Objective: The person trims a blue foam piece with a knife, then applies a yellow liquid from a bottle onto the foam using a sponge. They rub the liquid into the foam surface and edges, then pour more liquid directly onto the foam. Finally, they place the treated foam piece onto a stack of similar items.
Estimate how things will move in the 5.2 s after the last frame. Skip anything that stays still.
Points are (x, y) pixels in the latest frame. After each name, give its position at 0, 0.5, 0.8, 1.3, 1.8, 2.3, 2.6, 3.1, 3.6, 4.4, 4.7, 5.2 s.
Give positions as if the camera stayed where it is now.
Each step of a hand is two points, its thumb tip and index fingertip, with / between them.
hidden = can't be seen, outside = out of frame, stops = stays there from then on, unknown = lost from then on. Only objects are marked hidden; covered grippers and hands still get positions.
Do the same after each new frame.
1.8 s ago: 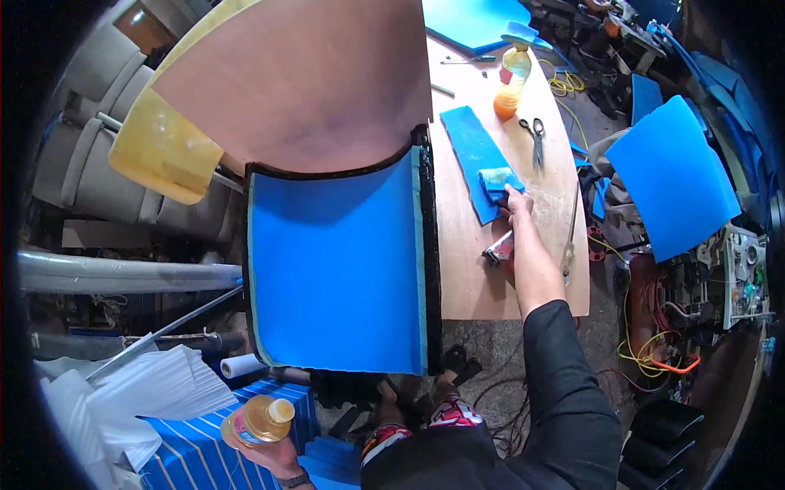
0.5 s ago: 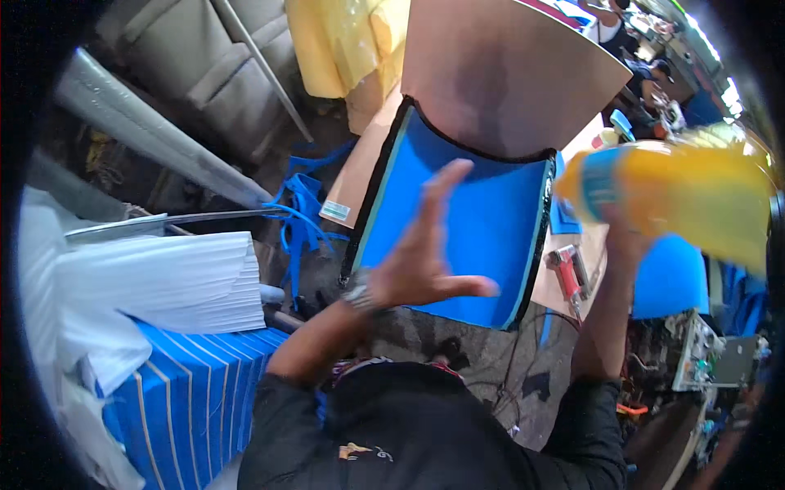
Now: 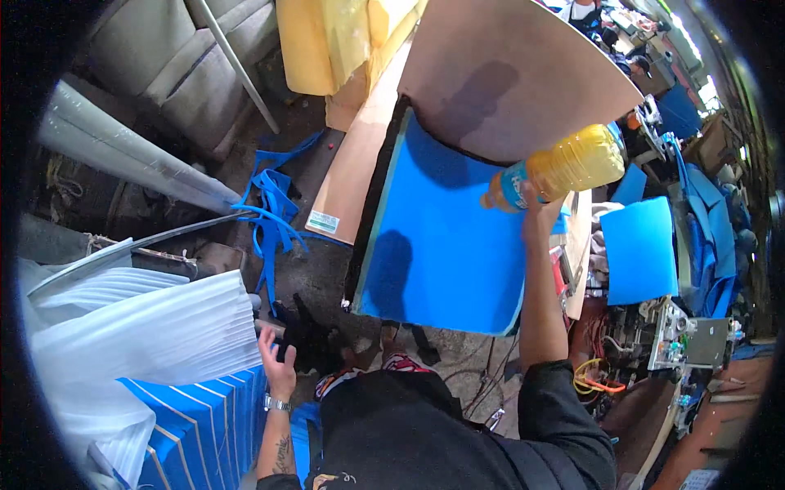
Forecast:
plastic bottle of yellow glue with blue label: (558, 169) (501, 165) (481, 126) (476, 121) (472, 117) (479, 123) (513, 128) (523, 120) (509, 117) (509, 120) (515, 178) (458, 209)
left hand: (293, 351)/(268, 331) (300, 392)/(285, 390) (303, 415)/(289, 417) (307, 401)/(292, 400) (308, 399)/(295, 399) (313, 399)/(301, 399) (320, 399)/(310, 398) (324, 399)/(314, 398) (325, 398)/(314, 396) (323, 400)/(311, 398) (326, 399)/(313, 396) (299, 408)/(288, 406)
right hand: (520, 187)/(549, 172) (478, 182)/(496, 166) (461, 125)/(474, 122) (451, 115)/(469, 116) (449, 112)/(464, 117) (458, 127)/(475, 125) (495, 146)/(521, 141) (522, 148)/(544, 131) (520, 149)/(532, 128) (522, 151)/(533, 123) (509, 204)/(523, 179) (435, 208)/(453, 196)

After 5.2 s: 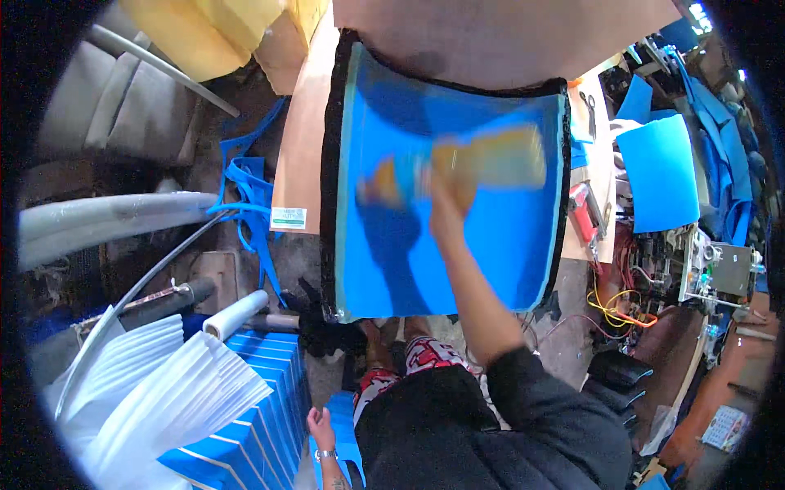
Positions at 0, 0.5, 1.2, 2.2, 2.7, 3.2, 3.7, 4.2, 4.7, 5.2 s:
plastic bottle of yellow glue with blue label: (456, 168) (447, 251) (460, 341) (514, 334) (515, 203) (502, 214) (494, 195) (510, 161) (534, 177) (468, 265)
left hand: (325, 410)/(315, 408) (304, 409)/(291, 404) (289, 393)/(278, 385) (290, 384)/(276, 374) (292, 385)/(280, 377) (307, 393)/(296, 388) (310, 391)/(300, 386) (317, 391)/(306, 386) (327, 395)/(316, 392) (324, 395)/(313, 392)
right hand: (424, 173)/(446, 149) (420, 258)/(434, 235) (446, 334)/(444, 312) (520, 340)/(521, 312) (523, 234)/(551, 200) (523, 247)/(532, 205) (523, 222)/(527, 188) (525, 201)/(535, 159) (510, 211)/(523, 173) (431, 279)/(451, 240)

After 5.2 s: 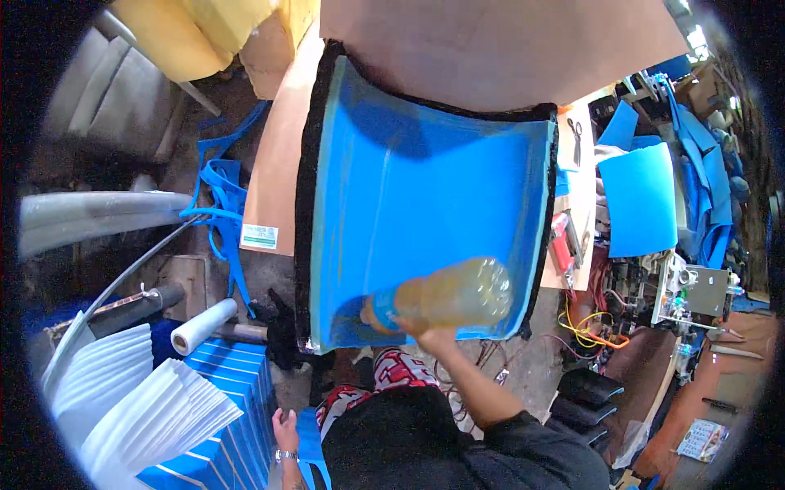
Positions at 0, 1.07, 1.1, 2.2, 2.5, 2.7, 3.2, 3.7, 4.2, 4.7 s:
plastic bottle of yellow glue with blue label: (442, 298) (505, 386) (521, 379) (539, 294) (559, 143) (508, 312) (489, 242) (506, 84) (548, 99) (488, 433)
left hand: (292, 412)/(281, 408) (263, 406)/(252, 400) (262, 406)/(251, 399) (295, 406)/(282, 401) (294, 410)/(283, 407) (312, 416)/(299, 413) (302, 413)/(291, 410) (292, 413)/(280, 410) (299, 400)/(285, 394) (280, 412)/(270, 409)
right hand: (403, 311)/(425, 271) (427, 337)/(447, 309) (442, 336)/(463, 308) (492, 292)/(498, 253) (506, 155)/(538, 132) (441, 319)/(453, 291) (435, 241)/(449, 218) (443, 97)/(476, 86) (501, 121)/(536, 112) (404, 313)/(426, 279)

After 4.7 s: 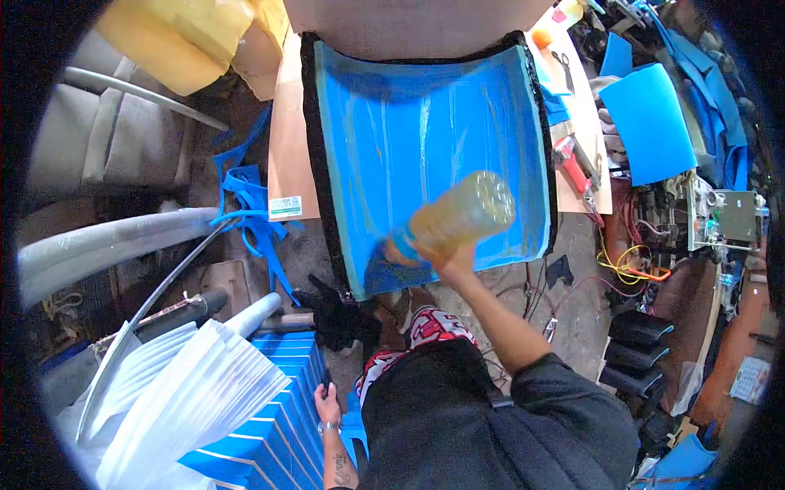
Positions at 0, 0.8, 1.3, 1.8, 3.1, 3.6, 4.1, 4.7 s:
plastic bottle of yellow glue with blue label: (451, 220) (705, 222) (654, 123) (605, 118) (619, 117) stops
curved plywood chair seat with blue foam and black backing: (427, 135) (427, 135) (427, 135) (427, 135) (431, 136) (490, 170) (444, 25) (409, 88)
left hand: (332, 385)/(323, 385) (340, 338)/(332, 339) (422, 355)/(411, 358) (450, 359)/(435, 366) (299, 322)/(339, 281) (276, 376)/(278, 303) (277, 14)/outside (291, 103)/(282, 96)
right hand: (423, 239)/(437, 205) (664, 194)/(640, 170) (619, 109)/(595, 104) (569, 115)/(575, 116) (568, 225)/(534, 226) (681, 278)/(650, 234) (688, 86)/(647, 48) (539, 110)/(524, 106)

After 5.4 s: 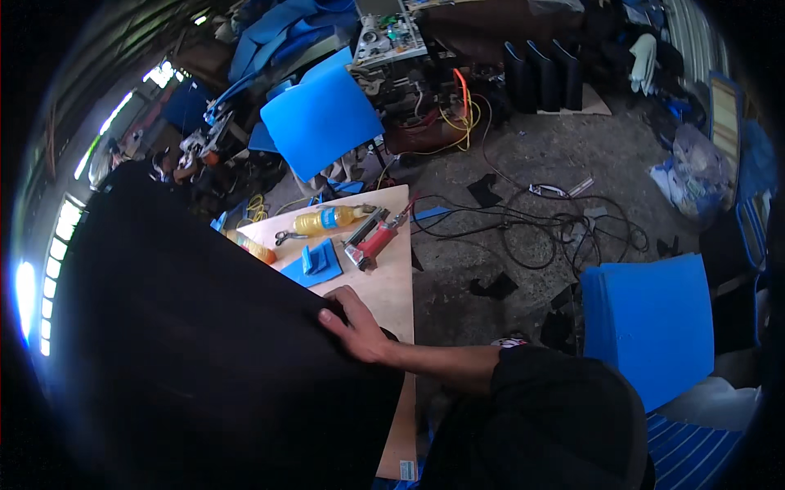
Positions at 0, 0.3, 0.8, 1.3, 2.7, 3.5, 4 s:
curved plywood chair seat with blue foam and black backing: (215, 349) (257, 199) (588, 73) (603, 76) (544, 99) stops
left hand: (284, 434)/(280, 432) (267, 383)/(258, 376) (474, 68)/(452, 74) (560, 56)/(549, 64) (516, 85)/(516, 87) (510, 107)/(509, 112) (510, 132)/(507, 136)
right hand: (318, 314)/(327, 301) (481, 187)/(469, 182) (659, 163)/(649, 160) (667, 149)/(673, 160) (549, 149)/(546, 152) (588, 177)/(590, 181) (642, 195)/(645, 202)

